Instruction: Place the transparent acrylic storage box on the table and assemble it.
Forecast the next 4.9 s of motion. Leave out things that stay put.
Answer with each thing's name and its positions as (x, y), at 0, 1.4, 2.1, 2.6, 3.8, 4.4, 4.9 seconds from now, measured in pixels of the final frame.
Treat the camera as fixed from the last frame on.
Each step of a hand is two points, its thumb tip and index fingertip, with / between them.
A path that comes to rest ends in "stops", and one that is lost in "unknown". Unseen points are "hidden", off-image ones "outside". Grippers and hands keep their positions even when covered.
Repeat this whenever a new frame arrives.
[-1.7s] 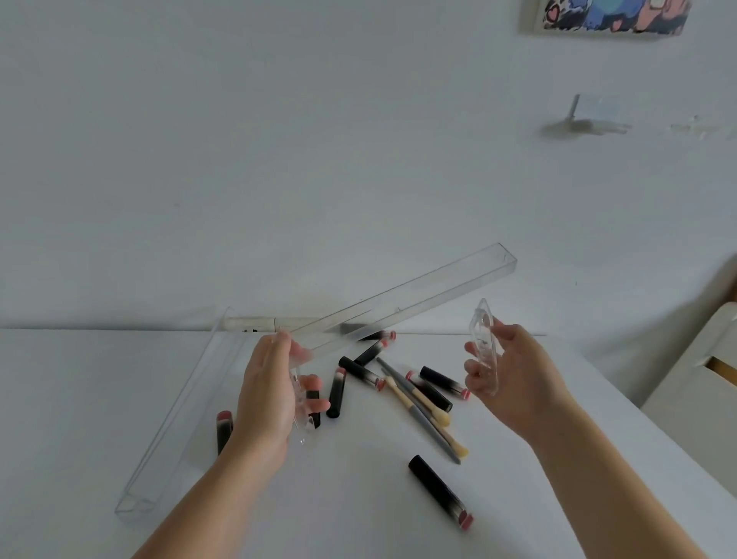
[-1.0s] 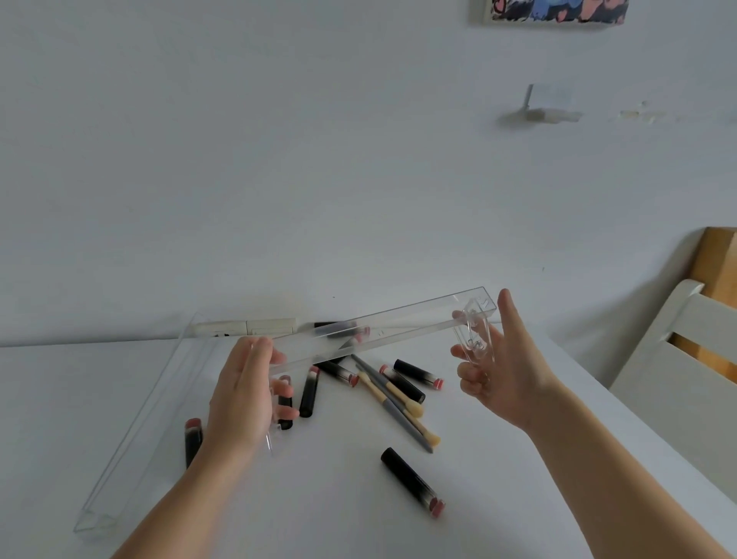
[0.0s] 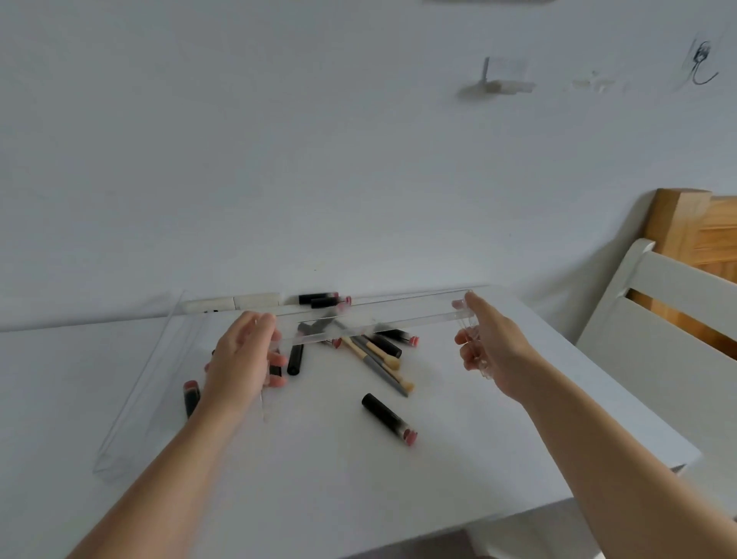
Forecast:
clear acrylic tray: (371, 317) (298, 402) (332, 377) (342, 374) (345, 383) (374, 385) (389, 385)
clear acrylic tray: (165, 392) (165, 392) (165, 392) (165, 392) (155, 394) (293, 354) (366, 370)
clear acrylic side panel: (267, 383) (182, 476) (215, 445) (223, 434) (226, 420) stops
clear acrylic side panel: (474, 337) (441, 381) (456, 376) (456, 382) (452, 375) (452, 375) (460, 374)
left hand: (272, 320)/(278, 337) (194, 379)/(213, 393) (227, 357)/(246, 362) (241, 353)/(250, 365) (153, 350)/(147, 334) (331, 331)/(312, 292) (356, 377)/(365, 338)
right hand: (465, 294)/(450, 307) (420, 332)/(411, 346) (441, 329)/(431, 352) (440, 338)/(438, 361) (450, 333)/(453, 365) (454, 332)/(458, 365) (470, 321)/(443, 352)

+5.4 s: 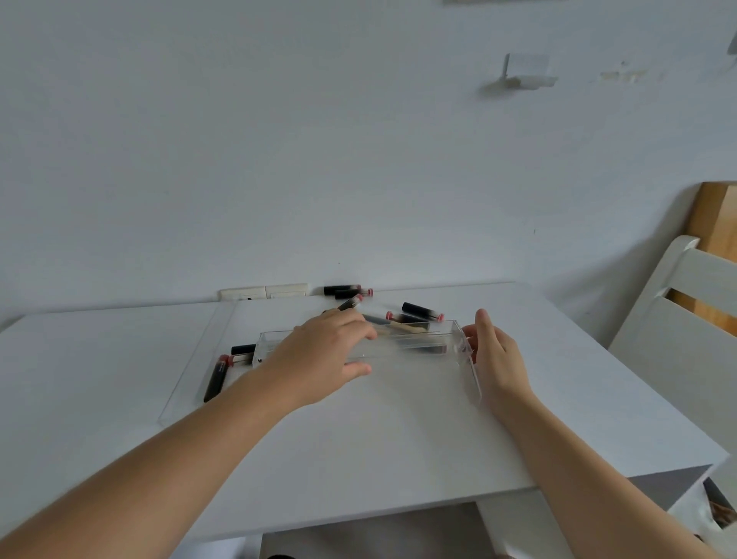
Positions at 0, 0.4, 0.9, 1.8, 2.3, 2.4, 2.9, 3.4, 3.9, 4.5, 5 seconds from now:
clear acrylic tray: (374, 343) (374, 343) (374, 343) (344, 333) (351, 333) stops
clear acrylic tray: (366, 341) (367, 342) (354, 350) (354, 359) stops
clear acrylic tray: (201, 361) (201, 361) (201, 361) (201, 361) (201, 361) (201, 361) (201, 361) (201, 361) (201, 361) (182, 361) (182, 357)
clear acrylic side panel: (258, 352) (258, 352) (255, 361) (250, 379) (251, 380) (251, 379) (254, 380) (252, 382) (241, 380) stops
left hand: (373, 362)/(376, 332) (365, 378)/(362, 365) (338, 346)/(333, 328) (263, 357)/(263, 350) (263, 360)/(258, 348) (263, 361)/(257, 350) (266, 367)/(257, 353) (252, 362)/(255, 360) (235, 336)/(224, 343) (212, 345)/(177, 379) (200, 356)/(176, 370)
right hand: (482, 313)/(455, 344) (453, 324)/(453, 344) (457, 345)/(446, 339) (457, 346)/(447, 342) (455, 346)/(445, 339) (455, 347)/(445, 339) (450, 345)/(448, 342) (453, 345)/(449, 345) (454, 335)/(447, 340) stops

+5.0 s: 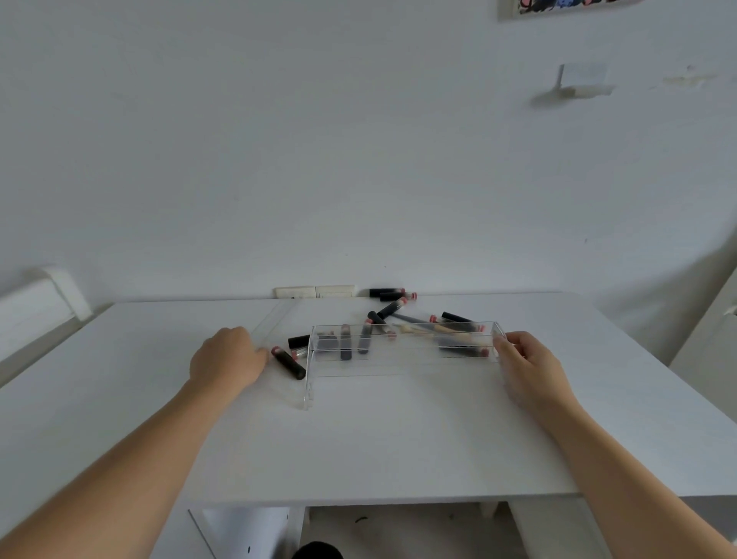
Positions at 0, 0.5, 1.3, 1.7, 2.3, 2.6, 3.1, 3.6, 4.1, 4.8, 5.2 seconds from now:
clear acrylic tray: (259, 340) (408, 354) (408, 376) (407, 370) (405, 372) (404, 372) (404, 375) (406, 374) (407, 375) (406, 384) (407, 385)
clear acrylic side panel: (310, 369) (310, 369) (310, 369) (310, 360) (311, 350) (311, 349) (311, 351) (312, 354) (312, 355) stops
left hand: (260, 346)/(240, 357) (377, 368)/(381, 336) (380, 397)/(383, 360) (362, 385)/(338, 335) (337, 362)/(315, 339) (308, 365)/(317, 343) (309, 374)/(318, 344) (318, 368)/(318, 340) (315, 375)/(318, 340) (320, 367)/(319, 343) (311, 377)/(319, 345)
right hand: (499, 338)/(494, 346) (530, 318)/(492, 345) (486, 347)/(491, 346) (485, 345)/(494, 348) (484, 346)/(493, 348) (483, 346)/(492, 349) (502, 370)/(496, 372) (504, 361)/(491, 357) (502, 366)/(495, 353) (503, 364)/(498, 360) (502, 363)/(500, 365)

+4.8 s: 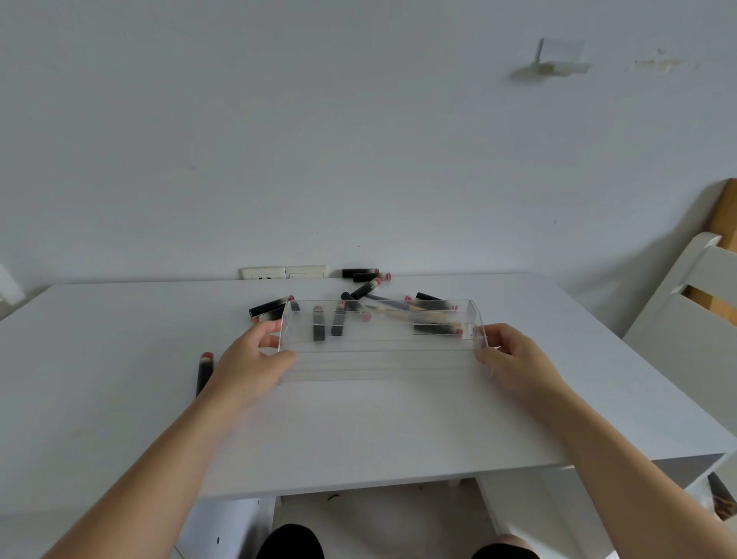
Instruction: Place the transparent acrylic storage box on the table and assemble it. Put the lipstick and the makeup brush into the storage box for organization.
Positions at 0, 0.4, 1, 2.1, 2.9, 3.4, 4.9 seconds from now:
clear acrylic side panel: (481, 335) (483, 338) (487, 340) (470, 323) (446, 300) stops
black lipstick with pink end: (205, 375) (205, 375) (176, 394) (267, 302) (259, 267) (293, 261) (316, 283)
pair of black lipsticks: (272, 310) (272, 310) (272, 310) (281, 299) (267, 273) (309, 270) (324, 296)
pair of black lipsticks: (432, 302) (432, 302) (432, 302) (432, 302) (424, 299) (417, 293) (384, 285)
left hand: (291, 351)/(290, 326) (282, 361)/(290, 328) (198, 357)/(161, 356) (278, 305)/(277, 302) (272, 286)/(267, 278) (318, 294)/(324, 264) (341, 307)/(339, 304)
right hand: (477, 343)/(472, 339) (476, 342)/(474, 344) (479, 349)/(472, 338) (476, 349)/(468, 343) (415, 305)/(429, 302) (418, 303)/(431, 305) (370, 299)/(376, 298)

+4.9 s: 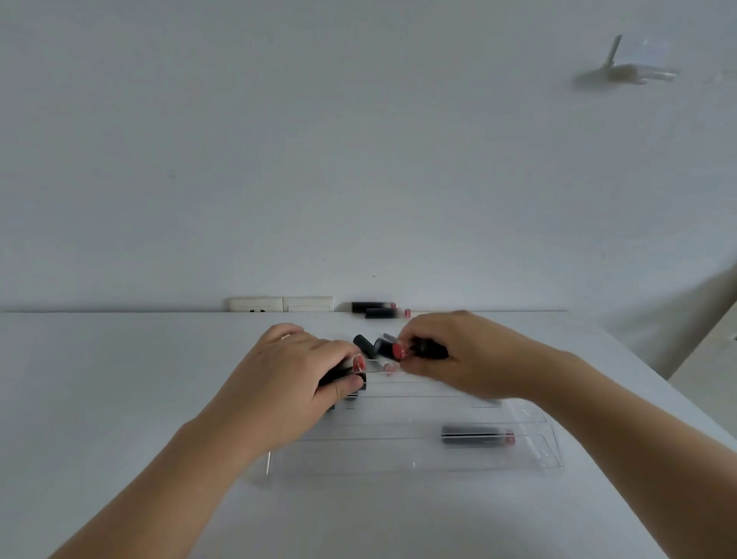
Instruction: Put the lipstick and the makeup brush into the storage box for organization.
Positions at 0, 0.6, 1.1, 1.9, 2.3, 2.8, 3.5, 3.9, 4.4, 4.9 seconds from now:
black lipstick with pink end: (342, 370) (358, 374) (359, 383) (371, 436) stops
pair of black lipsticks: (349, 380) (364, 371) (363, 368) (360, 373) (348, 368) (358, 386) stops
pair of black lipsticks: (424, 348) (419, 373) (422, 369) (433, 389) (438, 377) (479, 383) stops
black lipstick with pink end: (389, 348) (392, 370) (399, 369) (393, 370) (418, 384) stops
bunch of black lipsticks: (357, 375) (357, 375) (357, 375) (357, 375) (357, 375) (357, 375) (357, 375) (353, 360) (363, 362) (340, 354)
pair of black lipsticks: (380, 310) (380, 310) (380, 310) (380, 310) (380, 310) (380, 310) (380, 310) (371, 316) (375, 314) (454, 274)
left hand: (362, 375)/(357, 365) (375, 378)/(383, 349) (378, 397)/(390, 336) (392, 397)/(385, 337) (374, 365)/(370, 322) (295, 356)/(316, 339) (329, 352)/(353, 339) (342, 361)/(372, 339) (379, 363)/(353, 356) (347, 357)/(330, 350)
right hand: (400, 361)/(406, 359) (399, 373)/(403, 369) (401, 384)/(400, 341) (414, 383)/(412, 349) (425, 375)/(431, 357) (398, 307)/(395, 293) (390, 317)/(386, 287) (368, 327)/(376, 315) (369, 323)/(383, 325) (439, 284)/(457, 295)

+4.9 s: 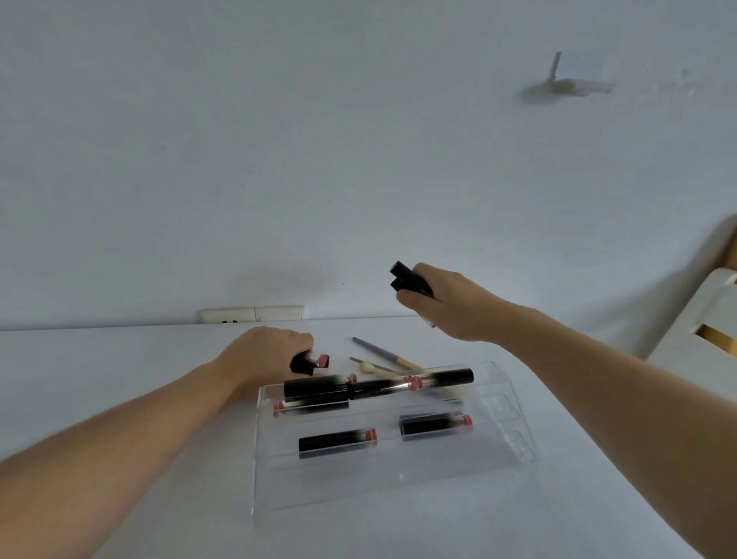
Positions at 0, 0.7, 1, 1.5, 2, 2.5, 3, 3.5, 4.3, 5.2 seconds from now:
bunch of black lipsticks: (309, 362) (360, 448) (363, 442) (364, 444) (347, 465) (279, 501) stops
pair of black lipsticks: (411, 281) (424, 432) (429, 438) (424, 455) (428, 465) (398, 492) stops
bunch of makeup brushes: (390, 360) (390, 360) (390, 360) (390, 360) (390, 360) (390, 360) (390, 360) (390, 360) (399, 360) (417, 364)
left hand: (317, 365)/(299, 359) (364, 428)/(328, 428) (363, 423)/(338, 420) (376, 452)/(352, 403) (374, 475)/(326, 448) (311, 412)/(301, 367) (286, 420)/(289, 389) (271, 408)/(277, 394) (270, 400)/(280, 394) (263, 394)/(273, 390)
right hand: (398, 291)/(417, 301) (408, 430)/(406, 400) (411, 435)/(411, 407) (409, 459)/(411, 410) (410, 450)/(413, 411) (401, 467)/(400, 417) (425, 359)/(424, 338) (411, 414)/(381, 348) (404, 370)/(421, 369) (440, 355)/(447, 364)

